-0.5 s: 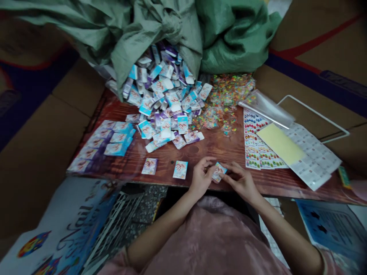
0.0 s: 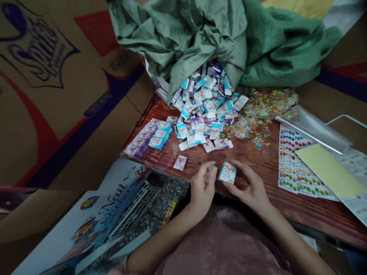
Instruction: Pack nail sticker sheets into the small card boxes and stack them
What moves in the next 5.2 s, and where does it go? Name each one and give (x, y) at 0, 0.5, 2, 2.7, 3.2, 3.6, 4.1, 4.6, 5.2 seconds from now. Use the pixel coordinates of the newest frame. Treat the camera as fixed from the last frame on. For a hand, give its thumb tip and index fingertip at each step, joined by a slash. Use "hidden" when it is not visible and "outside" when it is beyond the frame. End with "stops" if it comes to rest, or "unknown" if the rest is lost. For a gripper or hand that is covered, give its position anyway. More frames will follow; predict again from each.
blue and white card box: (228, 172) (204, 168) (150, 145) stops
blue and white card box: (226, 179) (226, 179) (226, 179) (173, 161) (144, 156) (138, 156) (144, 155) stops
blue and white card box: hidden hidden hidden hidden hidden hidden (191, 139) (194, 134) (215, 169)
left hand: (214, 170)/(215, 164) (160, 158)/(153, 152) (142, 161)/(141, 161) (144, 161)/(144, 166) (141, 163)/(142, 167) (142, 164)/(143, 166) (148, 160)/(145, 164) (187, 164)/(185, 158) (216, 170)/(214, 164)
right hand: (225, 184)/(227, 163) (203, 176)/(200, 162) (156, 150)/(158, 148) (188, 168)/(179, 159) (152, 162)/(149, 159) (146, 162)/(145, 158) (194, 144)/(186, 138) (190, 140)/(191, 130) (265, 158)/(266, 151)

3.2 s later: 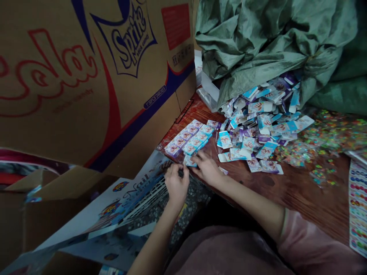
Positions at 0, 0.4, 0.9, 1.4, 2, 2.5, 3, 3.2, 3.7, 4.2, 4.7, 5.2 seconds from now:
blue and white card box: (190, 160) (181, 157) stops
blue and white card box: hidden hidden (238, 153) (257, 153) (270, 198) (300, 215) (343, 203) (351, 201) outside (340, 213) (339, 215) (336, 218)
left hand: (185, 166)/(184, 170) (185, 167)/(184, 169) (193, 166)/(190, 169) (233, 182)/(231, 173) (272, 200)/(269, 192) (323, 229)/(305, 222) outside/(349, 208) outside/(358, 205) outside outside/(348, 214) outside/(349, 218) outside/(345, 220)
right hand: (193, 167)/(190, 162) (187, 165)/(185, 160) (242, 159)/(232, 151) (252, 159)/(252, 147) (351, 208)/(348, 199) (364, 224)/outside outside outside outside outside outside outside

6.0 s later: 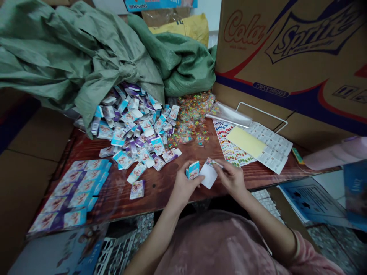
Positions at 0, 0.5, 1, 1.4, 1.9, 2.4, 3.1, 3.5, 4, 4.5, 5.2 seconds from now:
blue and white card box: (193, 170) (189, 168) (196, 172) (195, 176) (196, 175) (189, 173) (187, 174) (184, 176) (185, 177) (188, 177) (143, 206)
colorful nail sticker strip: (209, 174) (208, 170) (205, 168) (201, 171) hidden hidden hidden hidden hidden hidden hidden
small clear packet of colorful charms: hidden hidden hidden hidden (199, 140) (200, 139) (187, 166) hidden hidden hidden hidden
left hand: (207, 176)/(198, 167) (201, 169)/(194, 165) (202, 176)/(198, 171) (199, 177)/(197, 172) (200, 178)/(196, 172) (190, 169)/(190, 169) (190, 172)/(189, 170) (182, 167)/(187, 167) (183, 168)/(184, 171) (188, 172)/(189, 169) (142, 191)/(142, 187)
right hand: (215, 168)/(210, 163) (210, 172)/(207, 168) (207, 169)/(202, 167) (199, 172)/(198, 171) (197, 172)/(199, 173) (199, 145)/(197, 144) (190, 169)/(186, 172) (189, 171)/(179, 163) (186, 171)/(188, 171) (189, 169)/(189, 168) (149, 211)/(138, 199)

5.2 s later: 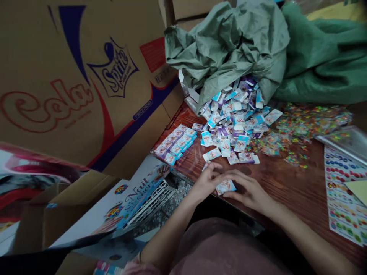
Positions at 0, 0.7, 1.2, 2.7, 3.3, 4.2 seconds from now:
blue and white card box: (225, 186) (182, 161) (181, 161) (175, 159) stops
blue and white card box: hidden hidden hidden (206, 138) (204, 137) (237, 172)
left hand: (226, 174)/(222, 169) (171, 165)/(167, 160) (174, 158)/(171, 155) (170, 163)/(171, 164) (172, 165)/(173, 167) (247, 175)/(241, 171)
right hand: (226, 193)/(222, 178) (182, 166)/(181, 160) (185, 166)/(180, 162) (178, 163)/(173, 158) (204, 143)/(205, 138) (268, 177)/(267, 168)

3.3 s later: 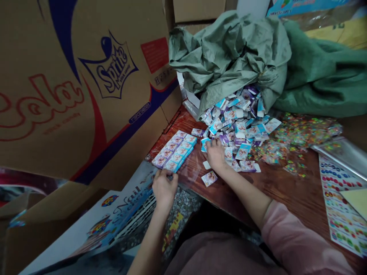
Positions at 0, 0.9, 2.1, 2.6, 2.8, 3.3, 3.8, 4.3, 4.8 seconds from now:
blue and white card box: (206, 144) (245, 184) (300, 212) (307, 190) (316, 200) (327, 211) (318, 211) (320, 216) (316, 218)
colorful nail sticker strip: hidden (365, 207) (360, 195) outside outside outside outside outside outside
left hand: (173, 174)/(173, 176) (256, 187)/(247, 181) (319, 223)/(301, 214) (331, 207)/(310, 196) (334, 218)/(319, 205) (352, 232)/(324, 215) (340, 226)/(318, 216) (340, 236)/(319, 220) (334, 239)/(319, 223)
right hand: (206, 150)/(207, 144) (277, 189)/(274, 179) (332, 215)/(326, 202) (321, 236)/(306, 218) (343, 233)/(344, 213) outside/(340, 218) (366, 235)/(347, 224) (349, 243)/(348, 228) (361, 233)/(345, 220)

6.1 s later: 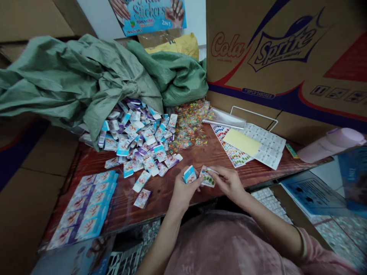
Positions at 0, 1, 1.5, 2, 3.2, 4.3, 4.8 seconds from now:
blue and white card box: (190, 175) (197, 182) (190, 178) (189, 180) (193, 176) (195, 177) (196, 177)
colorful nail sticker strip: (208, 176) (203, 177) (193, 175) hidden hidden hidden hidden
small clear packet of colorful charms: hidden hidden hidden (200, 146) (196, 169) (198, 167) (199, 168)
left hand: (205, 177)/(197, 176) (198, 184)/(193, 178) (194, 179)/(191, 178) (189, 176)/(190, 175) (195, 173)/(197, 172) (200, 176)/(201, 175) (198, 173)/(202, 174)
right hand: (210, 176)/(202, 170) (200, 176)/(200, 180) (194, 152)/(196, 153) (199, 140)/(197, 140) (198, 171)/(195, 171) (199, 171)/(193, 160) (201, 172)/(192, 162)

